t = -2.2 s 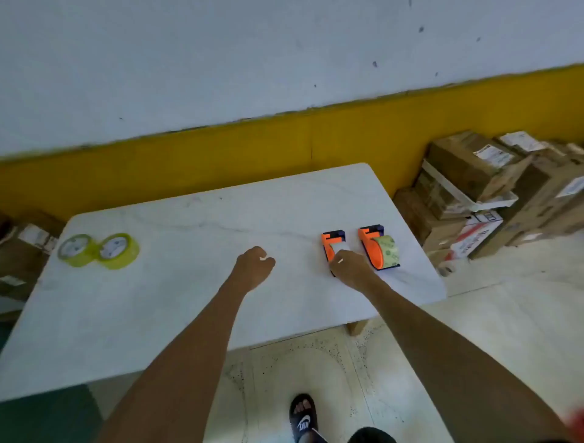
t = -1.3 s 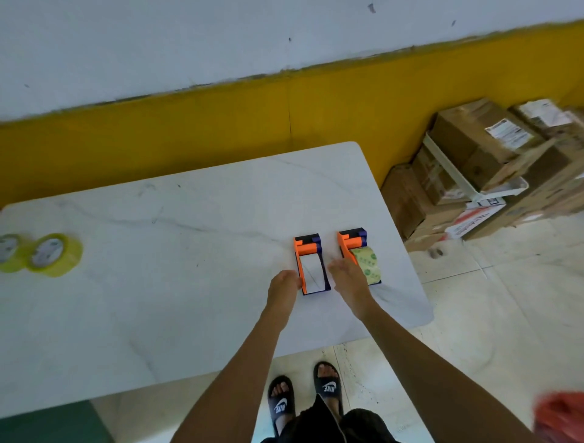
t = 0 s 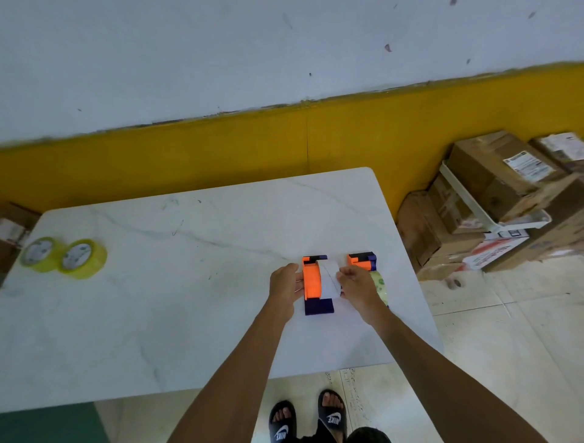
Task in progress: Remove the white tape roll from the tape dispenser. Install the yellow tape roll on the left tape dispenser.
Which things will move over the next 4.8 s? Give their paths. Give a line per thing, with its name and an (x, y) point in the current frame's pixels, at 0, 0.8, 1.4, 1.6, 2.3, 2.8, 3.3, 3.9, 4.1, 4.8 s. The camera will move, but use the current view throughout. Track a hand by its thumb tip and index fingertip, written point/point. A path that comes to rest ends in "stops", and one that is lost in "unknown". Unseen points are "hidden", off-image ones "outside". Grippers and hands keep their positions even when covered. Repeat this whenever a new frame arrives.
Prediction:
white tape roll: (330, 279) (344, 278) (331, 267) (299, 255) (107, 276) (89, 265) (111, 231) (133, 229) (134, 229) (134, 234)
left hand: (297, 270)/(300, 270) (304, 294)/(311, 291) (280, 274)/(285, 272) (247, 258)/(251, 256) (81, 272)/(88, 271) (68, 261)/(69, 260) (96, 226)/(99, 226) (131, 234)/(138, 230) (136, 236)/(139, 233) (80, 254)/(76, 266)
right hand: (339, 273)/(335, 273) (354, 271)/(349, 275) (341, 260)/(337, 265) (308, 249)/(305, 259) (106, 262)/(98, 269) (83, 251)/(85, 258) (118, 228)/(122, 229) (146, 222)/(149, 221) (148, 226)/(151, 226) (130, 250)/(124, 252)

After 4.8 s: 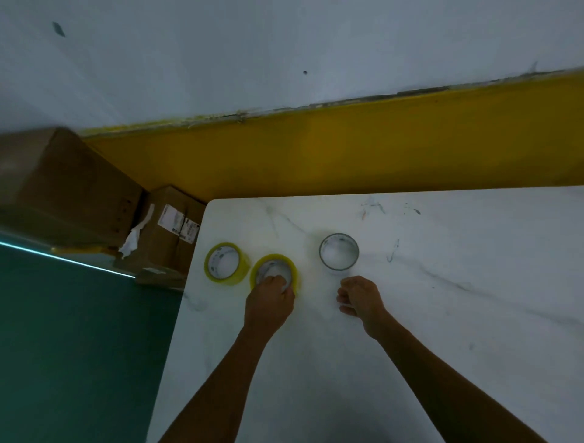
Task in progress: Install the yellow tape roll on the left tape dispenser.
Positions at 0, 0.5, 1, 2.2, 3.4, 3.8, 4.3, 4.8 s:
yellow tape roll: (275, 276) (279, 269) (284, 246) outside outside outside outside outside
left hand: (290, 286)/(283, 299) (284, 281)/(280, 289) (277, 242)/(279, 239) outside outside outside outside outside
right hand: (345, 284)/(340, 286) (318, 280)/(317, 279) (286, 245)/(288, 239) outside outside outside outside outside

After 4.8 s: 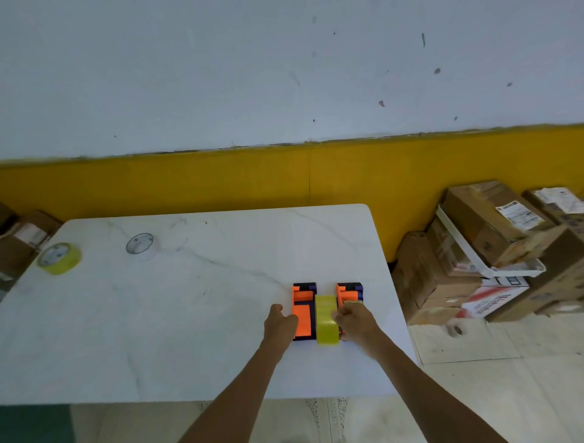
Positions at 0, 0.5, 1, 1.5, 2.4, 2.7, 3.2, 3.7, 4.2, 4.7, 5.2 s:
yellow tape roll: (327, 319) (319, 312) (311, 310) (299, 313) (303, 315) (304, 310) (300, 306) (299, 304) (297, 312) (294, 312) (283, 301)
orange and blue tape dispenser: (304, 311) (302, 312) (298, 312) (303, 309) (302, 309) (303, 305) (302, 304) (300, 301) (301, 310) (298, 308) (291, 296)
left hand: (291, 320)/(281, 307) (285, 302)/(293, 301) (282, 301)/(290, 298) (295, 309)/(292, 302) (294, 283)/(286, 294) (314, 314)/(291, 299) (315, 304)/(289, 294) (314, 302)/(287, 292) (312, 317)/(282, 296) (302, 327)/(283, 304) (297, 303)/(276, 305)
right hand: (335, 312)/(341, 321) (329, 305)/(331, 314) (323, 299)/(326, 308) (306, 299)/(305, 307) (303, 285)/(303, 290) (304, 292)/(305, 297) (305, 282)/(305, 283) (304, 277)/(305, 281) (315, 269)/(315, 274) (312, 264)/(312, 268) (311, 276)/(304, 276)

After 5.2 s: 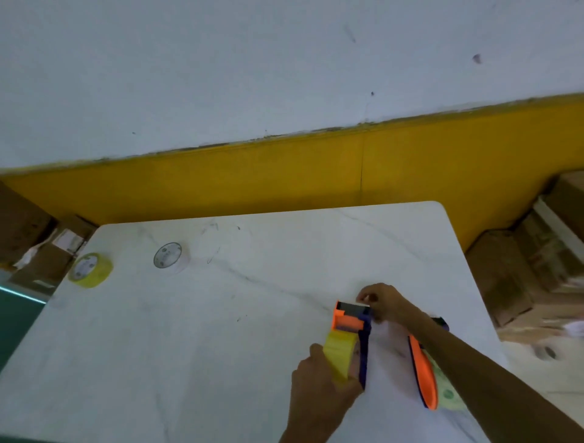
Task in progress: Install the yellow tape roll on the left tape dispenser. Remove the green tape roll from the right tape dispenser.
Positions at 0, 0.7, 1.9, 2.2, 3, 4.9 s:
green patterned tape roll: (447, 387) (447, 387) (447, 387) (447, 387) (447, 387) (521, 362)
yellow tape roll: (341, 354) (330, 354) (339, 370) stops
orange and blue tape dispenser: (350, 342) (337, 342) stops
left hand: (363, 362)/(331, 359) (351, 355)/(320, 347) (338, 326)/(324, 321) (348, 323)/(348, 349) (418, 386)/(430, 391) (415, 363)/(431, 374)
right hand: (371, 305)/(363, 305) (361, 319)/(330, 336) (404, 327)/(380, 336) (479, 333)/(436, 340) (481, 382)/(477, 389) (530, 349)/(544, 351)

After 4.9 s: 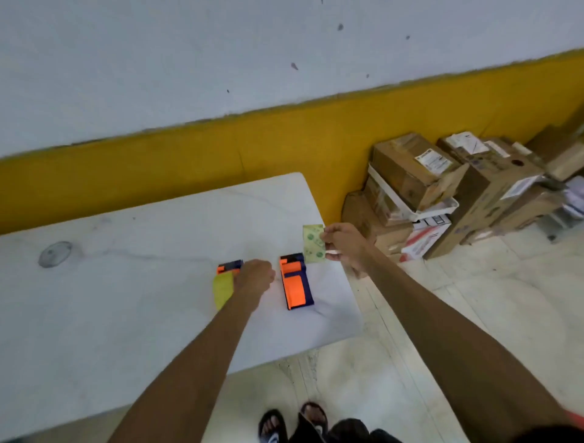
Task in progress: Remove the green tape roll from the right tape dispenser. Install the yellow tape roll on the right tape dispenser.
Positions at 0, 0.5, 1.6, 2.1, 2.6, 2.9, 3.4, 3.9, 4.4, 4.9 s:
green patterned tape roll: (314, 244) (226, 268) outside outside outside outside (14, 276) stops
left hand: (268, 269)/(273, 269) (212, 263)/(211, 260) outside outside outside outside outside/(7, 279) outside outside outside
right hand: (321, 238)/(324, 235) (233, 260)/(235, 259) outside outside outside outside outside outside outside outside

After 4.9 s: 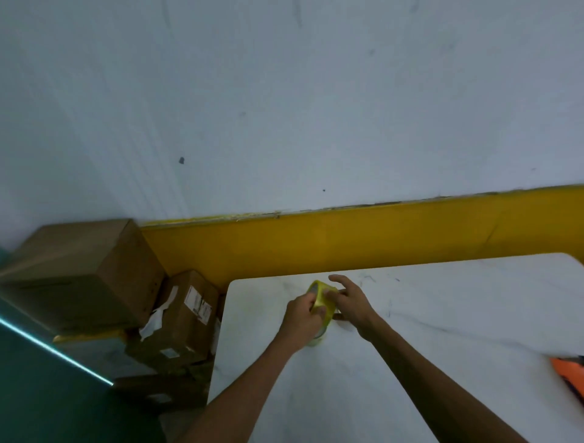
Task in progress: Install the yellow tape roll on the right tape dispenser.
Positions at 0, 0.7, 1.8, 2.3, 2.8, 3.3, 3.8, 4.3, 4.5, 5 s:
yellow tape roll: (321, 306) (467, 354) outside outside outside outside outside outside outside outside
left hand: (323, 305)/(323, 304) (481, 353)/(477, 352) outside outside outside outside outside outside outside outside
right hand: (328, 291)/(326, 279) (490, 337)/(478, 330) outside outside outside outside outside outside outside outside

